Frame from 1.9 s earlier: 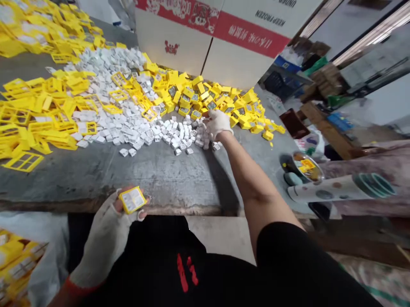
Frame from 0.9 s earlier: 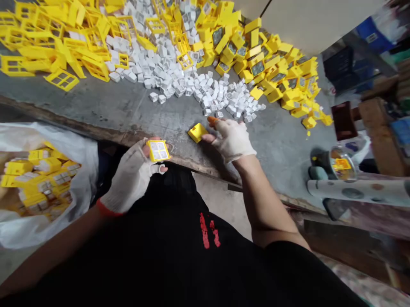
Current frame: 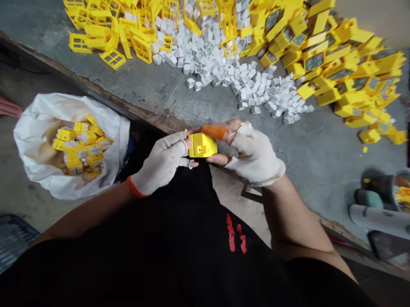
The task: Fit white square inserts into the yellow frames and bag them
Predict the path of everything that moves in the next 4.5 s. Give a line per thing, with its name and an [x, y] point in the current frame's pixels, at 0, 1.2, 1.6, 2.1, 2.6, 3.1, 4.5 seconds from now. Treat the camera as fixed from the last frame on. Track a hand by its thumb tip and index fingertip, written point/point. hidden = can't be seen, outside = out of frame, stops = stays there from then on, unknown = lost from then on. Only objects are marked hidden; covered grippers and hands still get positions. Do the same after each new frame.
yellow plastic housing: [204, 145] hidden [86, 135] hidden hidden hidden hidden
yellow window frame: hidden hidden [135, 51] [143, 86] [146, 112] [201, 128] [208, 160]

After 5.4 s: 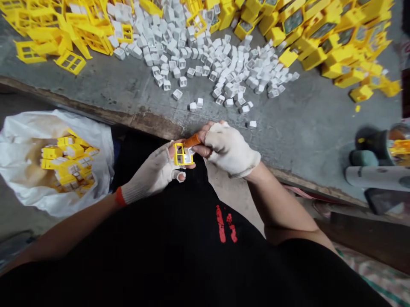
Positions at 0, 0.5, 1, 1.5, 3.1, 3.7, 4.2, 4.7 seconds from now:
yellow window frame: [184, 154] [174, 149] [173, 147] [173, 148] [169, 143] [173, 145] hidden hidden
white square insert: [188, 151] [178, 144] [176, 143] hidden hidden hidden hidden hidden
white square insert: [187, 159] [179, 153] [177, 151] hidden hidden hidden hidden hidden
white square insert: [200, 102] [200, 102] [204, 114] [186, 147] [173, 147] hidden hidden hidden
white square insert: [193, 107] [193, 107] [193, 107] [193, 107] [184, 128] [169, 141] hidden hidden
left hand: [183, 148]/[185, 144] [169, 141]/[174, 140] [168, 137]/[173, 139] [171, 146]/[170, 137] [164, 133]/[167, 137] [176, 140]/[176, 144] unknown
right hand: [189, 146]/[188, 148] [208, 109]/[201, 103] [201, 118]/[203, 109] [184, 154]/[187, 147] [175, 135]/[182, 128] [168, 148]/[167, 142] [282, 57]/[287, 42] [281, 46]/[290, 41]

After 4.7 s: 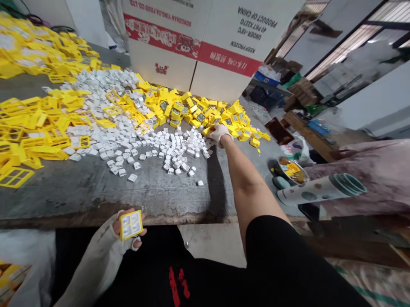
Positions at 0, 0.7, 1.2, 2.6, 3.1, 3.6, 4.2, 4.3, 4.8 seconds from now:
yellow window frame: hidden [125, 248] [123, 259] hidden hidden hidden hidden hidden hidden
yellow plastic housing: [209, 131] [164, 190] [135, 251] hidden hidden hidden hidden hidden hidden
yellow window frame: [14, 177] [14, 177] [14, 177] [14, 177] [22, 189] [35, 251] [88, 245] [95, 245] [101, 260]
white square insert: hidden hidden hidden hidden hidden hidden [139, 177] [135, 182] [96, 252]
right hand: [203, 133]/[207, 129] [165, 197]/[159, 180] [136, 282]/[124, 239] outside [22, 211]/[23, 202] [29, 271]/[46, 261] [139, 184]/[139, 176] [135, 189]/[135, 182] [90, 268]/[97, 254]

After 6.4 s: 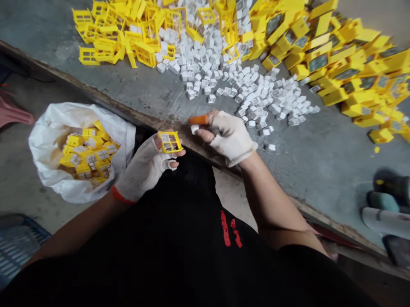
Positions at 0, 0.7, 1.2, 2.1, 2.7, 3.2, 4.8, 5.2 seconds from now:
yellow window frame: [170, 142] [176, 141] [167, 135] [178, 136] [209, 147] [227, 158] [169, 131] [166, 122]
white square insert: [165, 138] [170, 138] [161, 134] [172, 133] [198, 141] [216, 152] hidden hidden
white square insert: [195, 129] [177, 141] [169, 135] [179, 132] [206, 143] [223, 151] hidden hidden
white square insert: hidden hidden hidden [192, 133] [198, 149] [216, 161] hidden hidden
white square insert: [272, 148] [272, 148] [272, 148] [272, 148] [268, 141] [231, 159] [171, 145] [170, 137]
left hand: [167, 137]/[171, 136] [170, 133]/[178, 137] [161, 128]/[168, 135] [174, 132]/[175, 126] [200, 140]/[200, 135] [224, 153]/[216, 144] [162, 137]/[162, 132] [161, 123]/[164, 123]
right hand: [191, 130]/[189, 125] [183, 150]/[169, 141] [215, 97]/[210, 95] [192, 135]/[190, 130] [268, 146]/[270, 137] [236, 163]/[230, 155] [220, 41]/[227, 35] [226, 50]/[235, 33]

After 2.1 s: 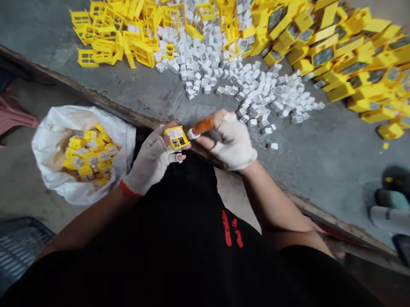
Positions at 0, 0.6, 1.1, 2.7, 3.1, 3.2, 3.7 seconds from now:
yellow window frame: [177, 138] [201, 147] [219, 157] [167, 144] [166, 135] [165, 132] [188, 149]
yellow plastic housing: hidden hidden hidden hidden [248, 20] [236, 53] [204, 147]
white square insert: [171, 135] [198, 142] [215, 152] hidden hidden hidden hidden
white square insert: [179, 133] [205, 143] [223, 151] hidden hidden hidden hidden
white square insert: [192, 134] [198, 150] [216, 162] hidden hidden hidden hidden
white square insert: [274, 146] [270, 140] [234, 160] [172, 143] [169, 136] [169, 134] hidden
left hand: [173, 133]/[175, 128] [200, 141]/[200, 136] [224, 154]/[216, 144] [162, 139]/[162, 133] [161, 124]/[164, 125] [164, 123]/[167, 123] [189, 142]/[195, 138]
right hand: [191, 136]/[190, 131] [270, 145]/[272, 135] [236, 164]/[231, 155] [219, 39]/[227, 32] [226, 48]/[234, 31] [221, 71]/[228, 53] [198, 168]/[192, 127]

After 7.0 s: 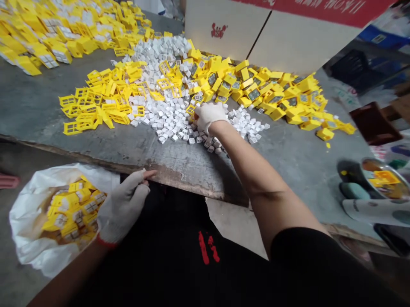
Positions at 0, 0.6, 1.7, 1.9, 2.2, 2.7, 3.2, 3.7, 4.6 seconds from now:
yellow window frame: [192, 110] [167, 190] [165, 197] [165, 199] [160, 187] [166, 193] [156, 188] [160, 188] [150, 187]
white square insert: hidden hidden [158, 196] [161, 194] [156, 182] [163, 189] [152, 185] [156, 186] [145, 185]
white square insert: hidden hidden hidden hidden [193, 138] [170, 182] [159, 182] [161, 182] [151, 181]
white square insert: hidden hidden hidden hidden hidden hidden [189, 137] [168, 189] [150, 191]
right hand: [195, 119]/[193, 119] [175, 189]/[181, 184] [158, 206]/[157, 201] [176, 185]/[169, 178] [196, 142]/[192, 141] [163, 189]/[172, 182] [190, 138]/[190, 136] [168, 193]/[170, 189] [183, 138]/[178, 135]

